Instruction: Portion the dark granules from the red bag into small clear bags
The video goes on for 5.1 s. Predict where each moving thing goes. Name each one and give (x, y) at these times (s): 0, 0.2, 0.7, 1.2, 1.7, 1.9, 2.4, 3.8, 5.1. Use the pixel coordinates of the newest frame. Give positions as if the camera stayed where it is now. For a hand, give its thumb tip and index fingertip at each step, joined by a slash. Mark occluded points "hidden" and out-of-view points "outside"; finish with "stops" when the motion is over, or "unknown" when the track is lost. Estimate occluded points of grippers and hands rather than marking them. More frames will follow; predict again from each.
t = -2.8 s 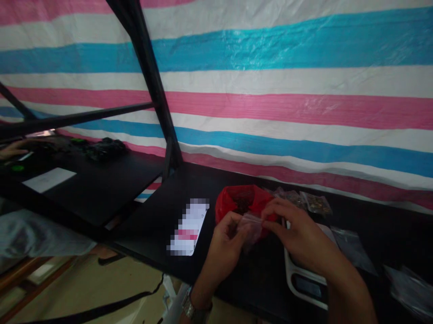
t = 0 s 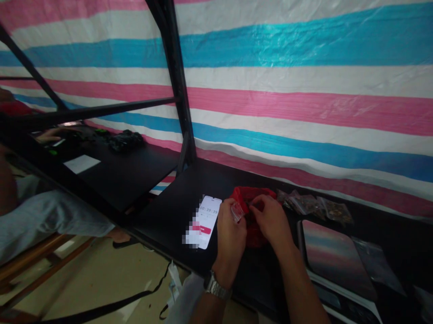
small clear zip bag: (236, 212) (225, 209) (218, 209) (220, 208) (219, 207) (225, 206) (254, 217) (254, 223) (251, 219)
small clear plastic scoop cup: (253, 210) (251, 210) (250, 213) (252, 211) (254, 210) (260, 210) (271, 204) (262, 211) (269, 196)
red plastic bag of dark granules: (253, 216) (254, 217) (252, 219) (251, 221) (253, 220) (261, 220) stops
left hand: (241, 215)/(238, 203) (235, 212)/(230, 203) (233, 204)/(227, 200) (237, 213)/(231, 210) (234, 208)/(227, 199) (242, 206)/(224, 189) (266, 213)/(263, 212) (272, 220)/(267, 207) (259, 221)/(263, 220)
right hand: (254, 206)/(252, 205) (256, 205)/(255, 206) (251, 206)/(249, 209) (256, 203)/(254, 203) (259, 203)/(255, 205) (266, 204)/(262, 206) (276, 199)/(271, 200) (269, 219)/(260, 206) (272, 203)/(273, 192)

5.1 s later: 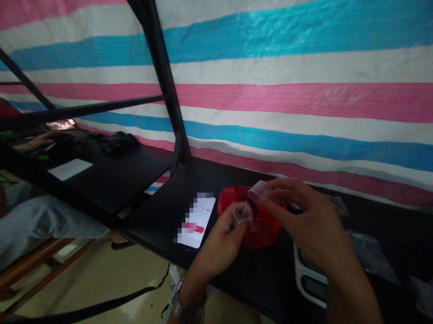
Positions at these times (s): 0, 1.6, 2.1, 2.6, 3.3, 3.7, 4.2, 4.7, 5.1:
small clear zip bag: (242, 216) (224, 209) (220, 209) (218, 210) (234, 220) (225, 214) (225, 214) (218, 211) (224, 211)
small clear plastic scoop cup: (258, 192) (245, 208) (247, 210) (249, 212) (254, 221) (249, 222) (247, 221) (248, 220) (253, 218)
red plastic bag of dark granules: (252, 217) (242, 213) (244, 215) (247, 219) (257, 227) stops
left hand: (250, 218)/(254, 216) (230, 208)/(234, 208) (230, 207)/(230, 207) (229, 208)/(231, 211) (236, 232)/(239, 221) (237, 218)/(237, 209) (233, 217)/(233, 210) (233, 217)/(228, 213) (234, 214)/(232, 212)
right hand: (261, 198)/(262, 188) (245, 205)/(244, 204) (244, 206)/(241, 204) (253, 214)/(250, 211) (259, 217)/(254, 213) (254, 218)/(250, 218) (250, 215)/(247, 215) (249, 211)/(246, 213) (258, 208)/(252, 209)

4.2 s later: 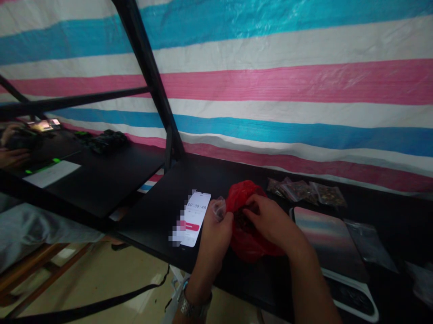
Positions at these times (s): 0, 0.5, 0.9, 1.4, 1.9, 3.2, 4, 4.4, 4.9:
small clear zip bag: (219, 211) (212, 208) (219, 208) (233, 213) (228, 213) (218, 213) (218, 215) (231, 216) (220, 211)
small clear plastic scoop cup: (244, 216) (244, 215) (249, 213) (256, 199) (233, 202) (247, 226) (247, 220) (248, 214) (247, 212)
red plastic bag of dark granules: (248, 221) (246, 221) (249, 221) (251, 226) (251, 226) (251, 226) (251, 226) (254, 229) (252, 225)
left hand: (228, 213)/(228, 206) (227, 213)/(222, 209) (229, 210)/(226, 208) (241, 206)/(240, 206) (236, 212)/(237, 205) (225, 219)/(225, 208) (225, 215)/(221, 212) (238, 220)/(235, 216) (233, 214)/(226, 212)
right hand: (246, 210)/(243, 210) (245, 206)/(242, 208) (254, 203)/(248, 204) (258, 193)/(256, 189) (236, 211)/(228, 194) (249, 218)/(246, 217) (251, 215)/(251, 216) (253, 212)/(249, 209) (251, 205)/(250, 204)

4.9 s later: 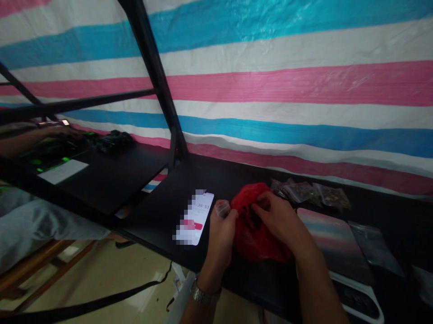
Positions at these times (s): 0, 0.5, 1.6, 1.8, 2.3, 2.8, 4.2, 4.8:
small clear zip bag: (223, 211) (217, 211) (212, 209) (213, 210) (215, 204) hidden (248, 241) (232, 215)
small clear plastic scoop cup: (250, 212) (248, 212) hidden hidden hidden (250, 204) (241, 210) hidden
red plastic bag of dark granules: (256, 224) (252, 221) (245, 218) (244, 218) (245, 216) (248, 215) (248, 215) (263, 208)
left hand: (237, 214)/(230, 212) (229, 213)/(224, 209) (225, 214)/(219, 212) (226, 213)/(221, 210) (227, 209)/(221, 208) unknown
right hand: (254, 205)/(253, 204) (251, 203)/(249, 203) (242, 201)/(241, 201) (243, 201)/(241, 201) (244, 198)/(241, 196) (256, 197)/(252, 196) (252, 210)/(246, 203) (261, 233)/(244, 220)

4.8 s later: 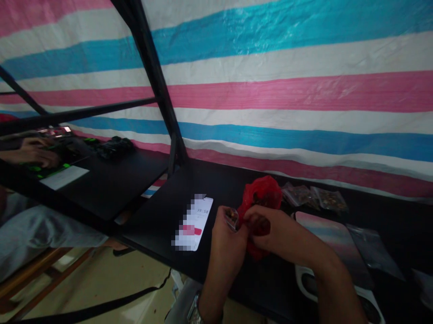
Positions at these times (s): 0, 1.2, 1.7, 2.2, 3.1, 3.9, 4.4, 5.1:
small clear zip bag: (231, 220) (222, 214) (221, 213) (216, 212) (219, 212) (215, 221) (225, 224) (245, 217)
small clear plastic scoop cup: hidden (248, 212) (248, 210) (246, 211) (250, 213) (262, 221) (269, 202) (248, 205)
red plastic bag of dark granules: (262, 212) (260, 218) (261, 218) (258, 219) stops
left hand: (245, 223)/(238, 215) (234, 218)/(226, 210) (235, 217)/(227, 210) (231, 216)/(222, 207) (236, 218)/(227, 209) (230, 197)/(219, 201) (234, 208)/(225, 203) (257, 217)/(252, 204)
right hand: (260, 237)/(244, 224) (250, 210)/(246, 207) (250, 212)/(248, 205) (250, 209)/(247, 205) (254, 212)/(250, 205) (265, 216)/(259, 216) (270, 197)/(267, 196) (256, 214)/(246, 194)

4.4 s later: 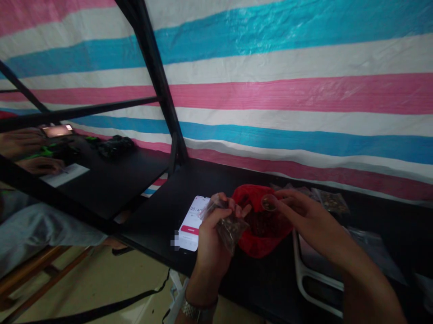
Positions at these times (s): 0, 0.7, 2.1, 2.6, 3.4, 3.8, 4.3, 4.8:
small clear zip bag: (225, 225) (245, 218) (251, 209) (269, 206) (261, 218) (256, 216) (263, 220) (327, 247)
small clear plastic scoop cup: (269, 202) (249, 206) hidden hidden hidden hidden hidden (260, 213)
left hand: (235, 209)/(225, 203) (258, 218)/(253, 205) (261, 225)/(246, 188) (244, 225)/(226, 181) (249, 205)/(259, 198) (244, 203)/(253, 202) (248, 204)/(252, 203) (244, 203)/(246, 204)
right hand: (270, 198)/(268, 197) (257, 215)/(247, 194) (255, 202)/(253, 203) (275, 197)/(278, 199) (268, 202)/(257, 204) (263, 199)/(254, 201) (280, 199)/(271, 201) (345, 225)/(337, 225)

